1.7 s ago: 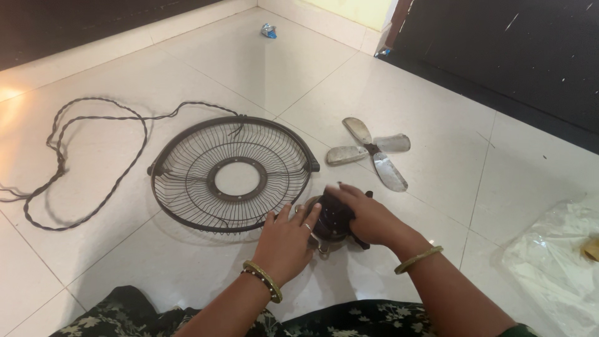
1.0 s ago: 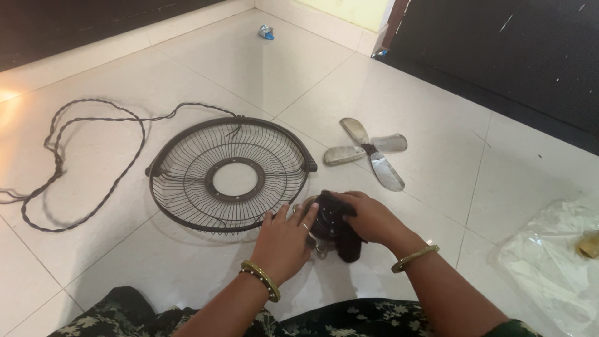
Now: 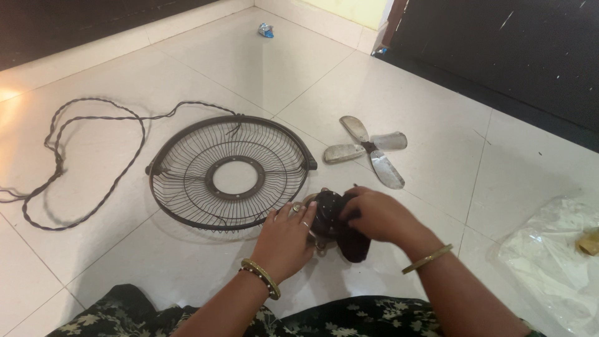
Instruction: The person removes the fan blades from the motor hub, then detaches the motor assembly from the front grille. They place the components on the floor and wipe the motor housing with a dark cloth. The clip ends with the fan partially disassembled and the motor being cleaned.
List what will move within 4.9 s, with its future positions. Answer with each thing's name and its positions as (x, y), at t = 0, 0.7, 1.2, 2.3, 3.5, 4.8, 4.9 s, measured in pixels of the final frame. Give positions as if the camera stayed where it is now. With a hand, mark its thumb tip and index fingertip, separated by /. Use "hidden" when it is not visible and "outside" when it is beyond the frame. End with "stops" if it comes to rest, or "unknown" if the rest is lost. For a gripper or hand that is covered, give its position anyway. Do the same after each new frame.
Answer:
dark cleaning cloth: (352, 231) (363, 226) (355, 229) (353, 214) (342, 236) (355, 226) (350, 194)
right hand: (352, 224)/(343, 219) (365, 221)/(365, 220) (354, 216)/(358, 204) (352, 204)/(352, 191) (333, 219)/(340, 210) (353, 203)/(351, 198) (348, 192)/(344, 184)

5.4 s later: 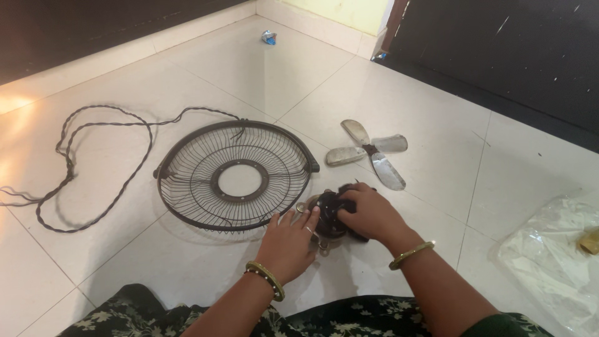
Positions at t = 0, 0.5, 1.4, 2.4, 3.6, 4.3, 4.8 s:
dark cleaning cloth: (347, 203) (344, 205) (340, 243) (354, 215) (336, 192) (338, 192) (343, 191)
right hand: (341, 214)/(343, 200) (349, 219)/(336, 201) (339, 212)/(345, 209) (357, 217)/(346, 205) (346, 215)/(320, 199) (341, 218)/(322, 195) (356, 205)/(336, 183)

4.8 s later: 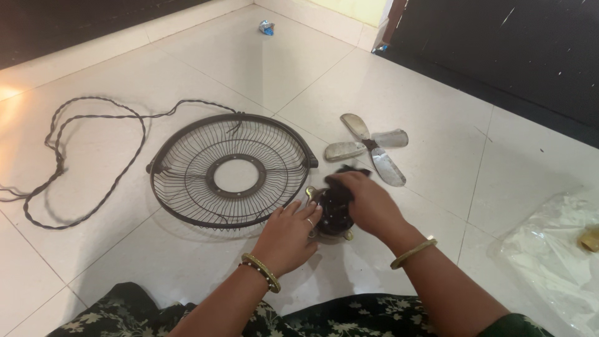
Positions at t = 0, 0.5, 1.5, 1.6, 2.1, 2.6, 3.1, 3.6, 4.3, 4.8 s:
dark cleaning cloth: (343, 185) (346, 203) (345, 190) (347, 195) (343, 186) (334, 186) (354, 190) (328, 187) (326, 185) (347, 187)
right hand: (356, 200)/(335, 177) (355, 211)/(341, 184) (357, 201)/(349, 185) (358, 203)/(351, 187) (352, 200)/(347, 181) (343, 205)/(334, 184) (352, 192)/(360, 182) (327, 202)/(334, 189) (333, 209)/(325, 188) (345, 193)/(352, 186)

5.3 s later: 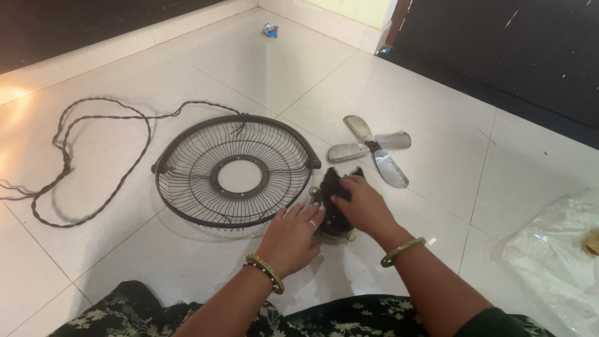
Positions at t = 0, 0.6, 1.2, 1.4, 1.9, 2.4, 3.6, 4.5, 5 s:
dark cleaning cloth: (336, 187) (332, 186) (349, 189) (351, 179) (343, 179) (331, 193) (320, 219) (329, 230) (331, 234)
left hand: (318, 248)/(321, 207) (318, 249)/(320, 207) (317, 249)/(320, 208) (317, 248)/(321, 207) (317, 251)/(319, 206) (311, 248)/(309, 222) (311, 236)/(314, 199) (315, 245)/(315, 207) (313, 245)/(313, 208)
right hand: (333, 197)/(341, 182) (331, 200)/(336, 184) (348, 194)/(354, 186) (349, 189)/(355, 178) (343, 191)/(348, 173) (335, 217)/(319, 202) (320, 238)/(325, 198) (341, 241)/(336, 224) (346, 242)/(339, 228)

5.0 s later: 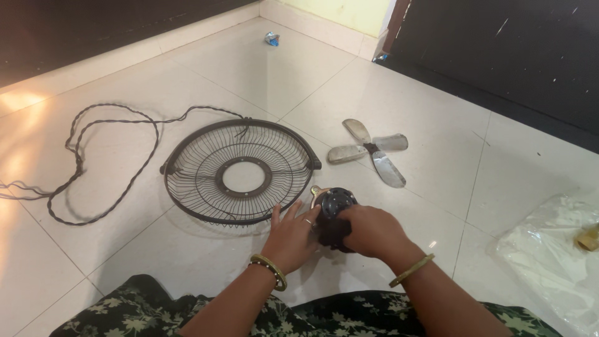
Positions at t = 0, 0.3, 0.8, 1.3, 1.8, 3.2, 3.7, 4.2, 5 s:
dark cleaning cloth: (334, 232) (328, 217) (326, 211) (327, 207) (327, 211) (331, 203) (333, 197) stops
left hand: (317, 243)/(317, 207) (318, 246)/(315, 206) (317, 237)/(308, 192) (319, 234)/(304, 189) (318, 234)/(310, 189) (318, 230)/(312, 191) (323, 237)/(320, 206) (321, 240)/(321, 203) (318, 240)/(323, 204)
right hand: (348, 240)/(342, 227) (334, 226)/(335, 206) (332, 220)/(333, 197) (329, 214)/(332, 190) (331, 219)/(331, 198) (334, 210)/(337, 187) (341, 206)/(344, 188) (338, 207)/(338, 184) (342, 199)/(335, 186)

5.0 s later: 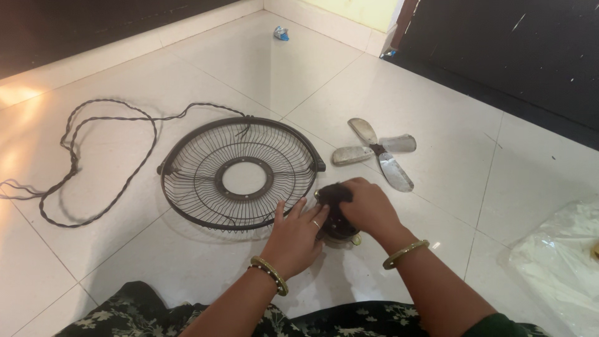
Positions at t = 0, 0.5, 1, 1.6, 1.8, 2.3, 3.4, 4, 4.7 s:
dark cleaning cloth: (335, 198) (343, 194) (354, 204) (362, 210) (362, 213) (361, 219) (361, 218) (346, 193) (341, 202)
left hand: (320, 243)/(325, 205) (321, 244)/(326, 205) (320, 245)/(324, 203) (318, 248)/(322, 204) (322, 246)/(324, 202) (323, 240)/(313, 203) (325, 232)/(330, 194) (317, 229)/(319, 196) (318, 228)/(318, 209)
right hand: (345, 201)/(339, 187) (350, 197)/(351, 179) (363, 205)/(360, 186) (369, 212)/(370, 197) (363, 216)/(359, 201) (360, 222)/(356, 210) (364, 221)/(353, 206) (357, 208)/(352, 174) (346, 226)/(332, 203)

